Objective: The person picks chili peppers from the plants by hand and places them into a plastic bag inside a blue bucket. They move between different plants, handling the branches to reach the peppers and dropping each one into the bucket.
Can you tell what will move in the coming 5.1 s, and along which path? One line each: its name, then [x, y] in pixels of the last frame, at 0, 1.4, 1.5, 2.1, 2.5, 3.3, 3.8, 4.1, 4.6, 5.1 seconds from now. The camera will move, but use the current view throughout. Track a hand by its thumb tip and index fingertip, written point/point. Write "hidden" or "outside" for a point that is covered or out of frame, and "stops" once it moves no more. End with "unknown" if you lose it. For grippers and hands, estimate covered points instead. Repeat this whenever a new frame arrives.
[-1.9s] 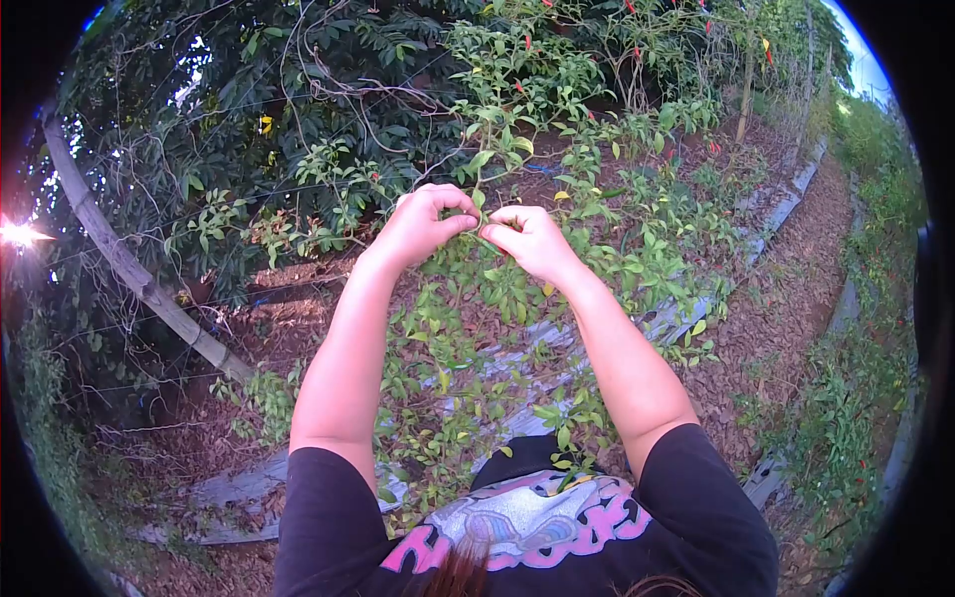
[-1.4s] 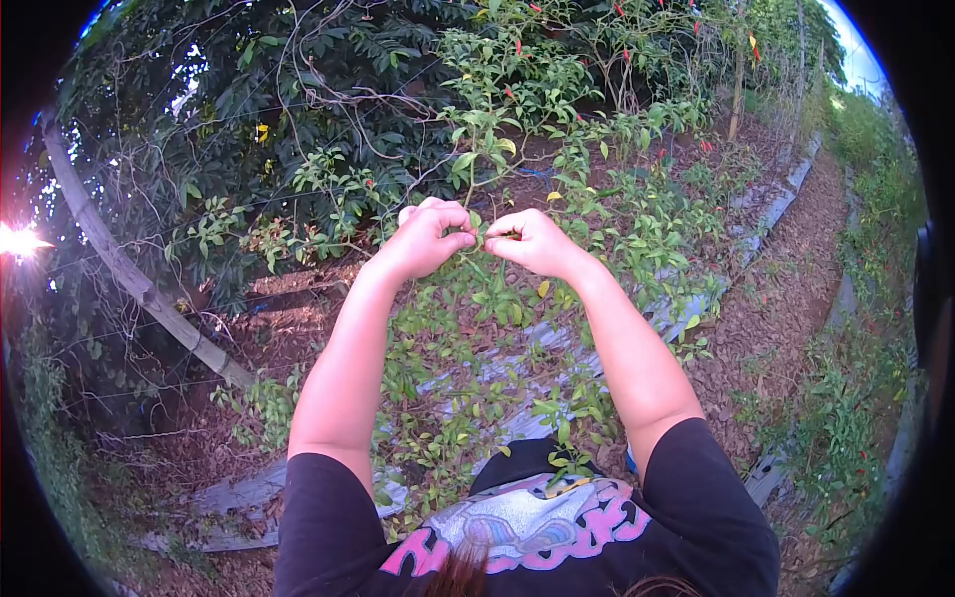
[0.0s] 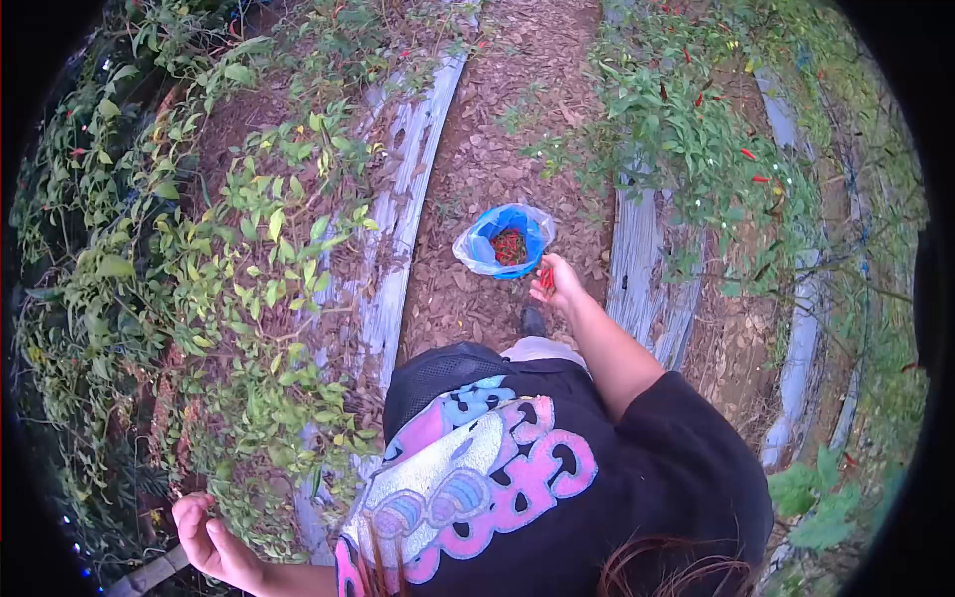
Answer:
blue bucket lined with a plastic bag: [506, 243] [499, 236] [498, 233] [514, 155] stops
bunch of red chili peppers: hidden hidden hidden hidden hidden hidden [492, 14] [501, 25] [495, 29] [474, 48]
left hand: [212, 525]/[195, 503] [374, 355]/[368, 354] [372, 354]/[366, 354] [379, 354]/[373, 355] [395, 319]/[390, 321] [391, 159]/[386, 161] [382, 86]/[376, 88] [382, 90]/[376, 92] stops
right hand: [545, 252]/[540, 264] [503, 224]/[504, 227] [501, 221]/[502, 223] [450, 169]/[451, 171] [489, 37]/[491, 33] outside/[467, 4] [483, 14]/[481, 16] [492, 24]/[489, 26] [488, 27]/[483, 27] [472, 46]/[474, 52]

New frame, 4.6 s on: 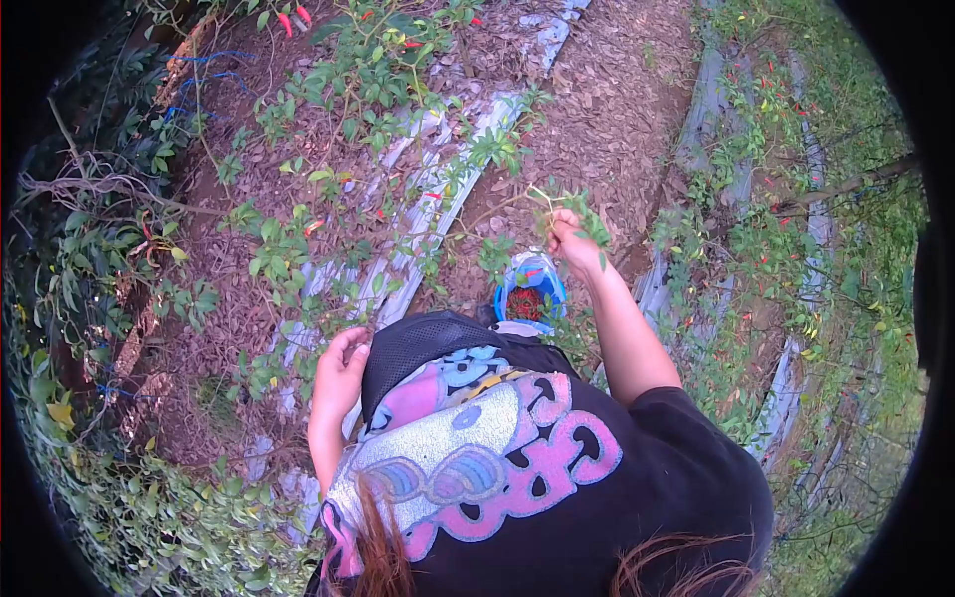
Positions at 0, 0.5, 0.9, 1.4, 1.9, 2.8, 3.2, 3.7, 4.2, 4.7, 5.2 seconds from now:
bunch of red chili peppers: [555, 231] [513, 267] hidden hidden hidden hidden [369, 240] [344, 252] [363, 246] [377, 242] [379, 228]
left hand: [365, 348]/[363, 332] [364, 356]/[362, 339] [361, 367]/[360, 348] [364, 381]/[360, 363] [366, 387]/[362, 370] [293, 340]/[277, 319] [291, 254]/[262, 222] [303, 256]/[287, 223] [309, 262]/[288, 241] [282, 274]/[242, 260] [304, 366]/[270, 349]
right hand: [547, 222]/[540, 219] [511, 266]/[511, 273] [508, 284]/[504, 284] [508, 287]/[511, 285] [514, 286]/[518, 283] [517, 264]/[511, 257] [349, 211]/[352, 230] [330, 245]/[334, 259] [328, 258]/[331, 272] [366, 219]/[360, 230] [362, 171]/[354, 174]

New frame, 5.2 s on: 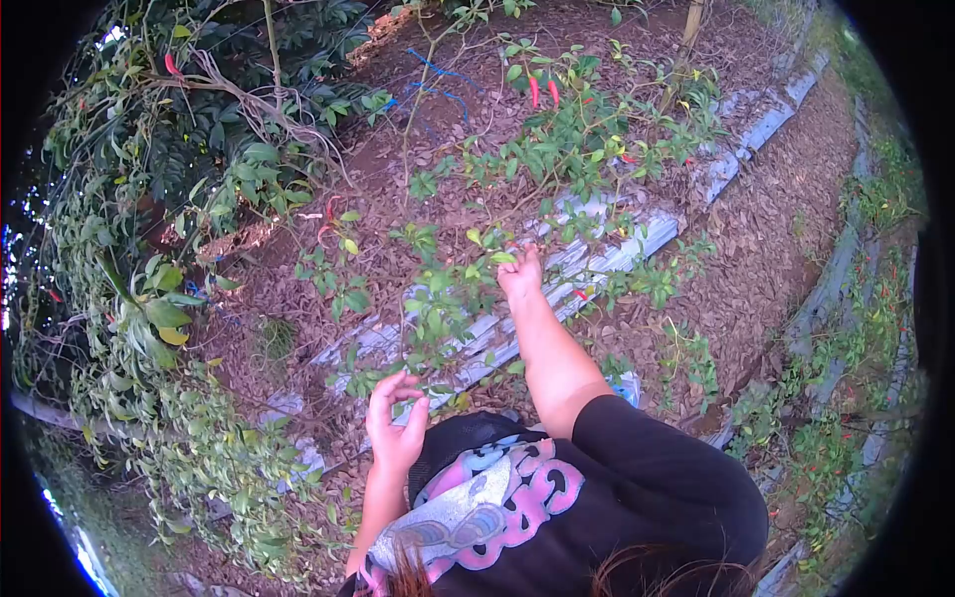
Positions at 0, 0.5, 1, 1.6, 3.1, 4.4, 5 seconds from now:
bunch of red chili peppers: [532, 309] [534, 296] [542, 318] [594, 303] [534, 294] [530, 308] [553, 101]
left hand: [423, 402]/[403, 374] [419, 398]/[403, 373] [427, 402]/[413, 376] [433, 411]/[425, 390] [423, 422]/[420, 413] [413, 423]/[409, 414] [450, 260]/[444, 234]
right hand: [534, 247]/[526, 246] [534, 274]/[531, 272] [540, 295]/[534, 295] [619, 295]/[604, 293] [530, 280]/[527, 291] [518, 290]/[510, 288] [539, 75]/[545, 70]

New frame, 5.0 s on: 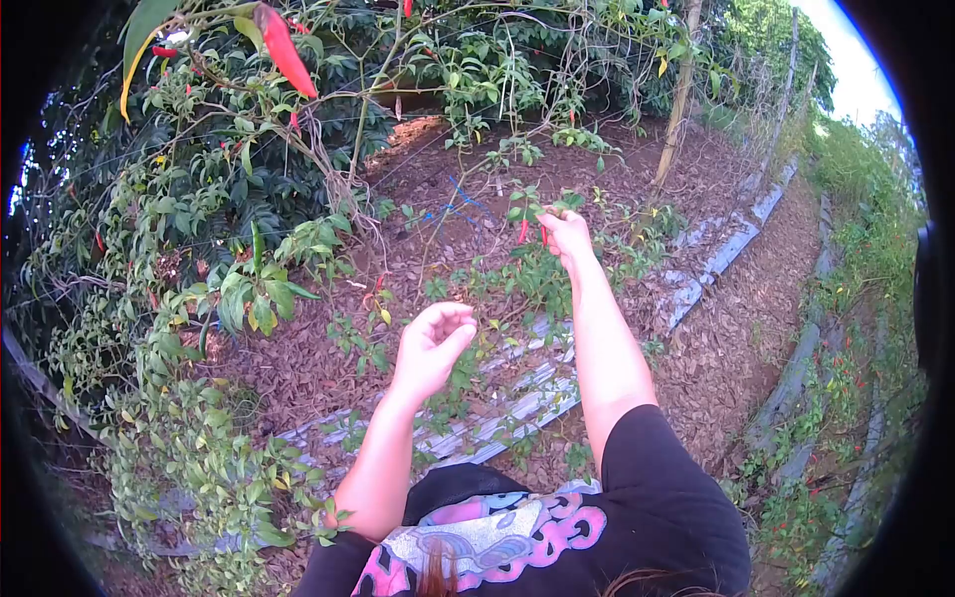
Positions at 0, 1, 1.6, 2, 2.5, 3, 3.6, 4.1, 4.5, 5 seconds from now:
bunch of red chili peppers: [546, 234] [568, 284] [526, 281] [538, 273] [556, 323] [478, 302] [460, 307] [447, 310] [437, 312] [464, 185]
left hand: [471, 331]/[469, 314] [526, 230]/[524, 234] [521, 239]/[518, 241] [517, 245]/[515, 247] [455, 306]/[451, 291] [389, 317]/[368, 297] [394, 331]/[373, 302] [398, 331]/[382, 305] [412, 329]/[395, 305] [373, 321]/[348, 294]
right hand: [539, 214]/[543, 210] [568, 262]/[563, 264] [521, 264]/[526, 272] [531, 276]/[536, 272] [555, 303]/[552, 307] [453, 273]/[449, 279] [418, 321]/[419, 312] [418, 325]/[423, 318] [440, 316]/[444, 307] [431, 184]/[445, 189]

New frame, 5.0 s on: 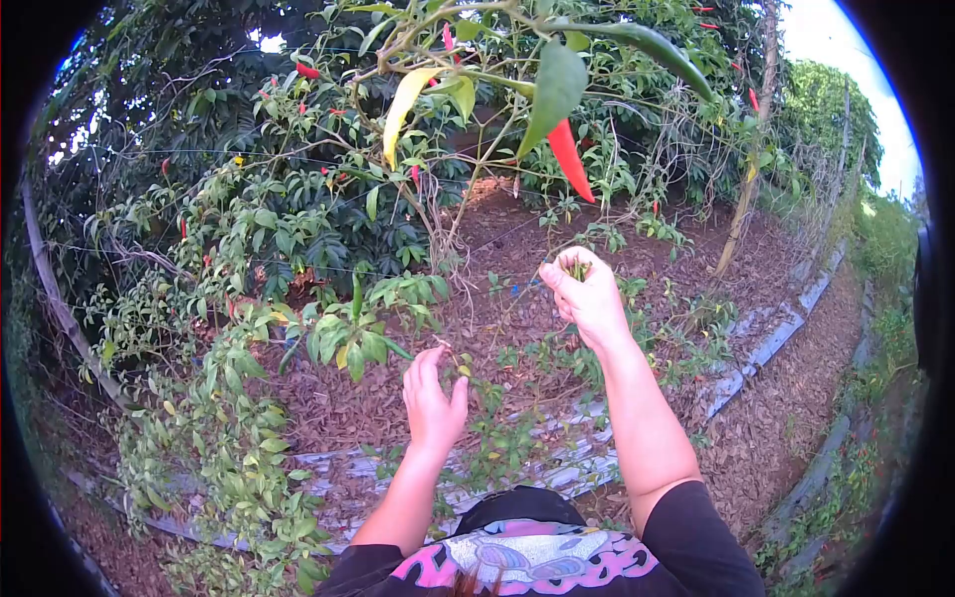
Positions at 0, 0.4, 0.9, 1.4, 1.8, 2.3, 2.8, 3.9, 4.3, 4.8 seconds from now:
bunch of red chili peppers: [576, 275] [589, 98] [610, 292] [640, 335] [632, 345] [673, 350] [530, 256] [547, 300] [548, 311] [598, 279]
left hand: [459, 381]/[442, 352] [520, 332]/[514, 311] [577, 223]/[584, 206] [607, 292]/[607, 288] [591, 321]/[583, 316] [558, 311]/[555, 309] [527, 350]/[523, 347] [518, 281]/[517, 280] [512, 301]/[512, 300] [467, 311]/[469, 318]
right hand: [548, 268]/[558, 274] [559, 69]/[558, 80] [610, 266]/[602, 278] [639, 314]/[631, 326] [634, 323]/[627, 336] [673, 328]/[662, 334] [524, 271]/[524, 253] [539, 309]/[543, 303] [532, 322]/[534, 318] [590, 247]/[588, 259]

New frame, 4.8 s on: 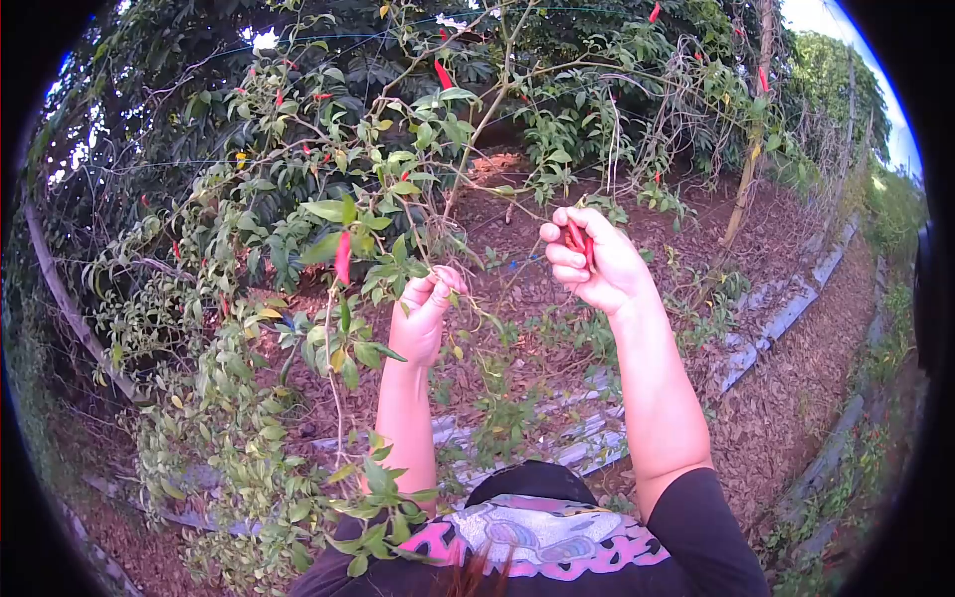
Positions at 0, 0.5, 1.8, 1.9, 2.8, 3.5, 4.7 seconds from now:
bunch of red chili peppers: [579, 243] [491, 128] [503, 215] [502, 220] [669, 429] [688, 564] hidden
left hand: [447, 282]/[450, 289] [448, 300]/[450, 308] [453, 304]/[455, 312] [453, 305]/[456, 312] [438, 309]/[438, 303] [427, 272]/[435, 267] [427, 304]/[426, 303]
right hand: [569, 212]/[567, 223] [470, 86]/[463, 103] [481, 199]/[468, 195] [480, 204]/[469, 200] [668, 407]/[659, 402] [698, 550]/[698, 547] [694, 345]/[698, 338]

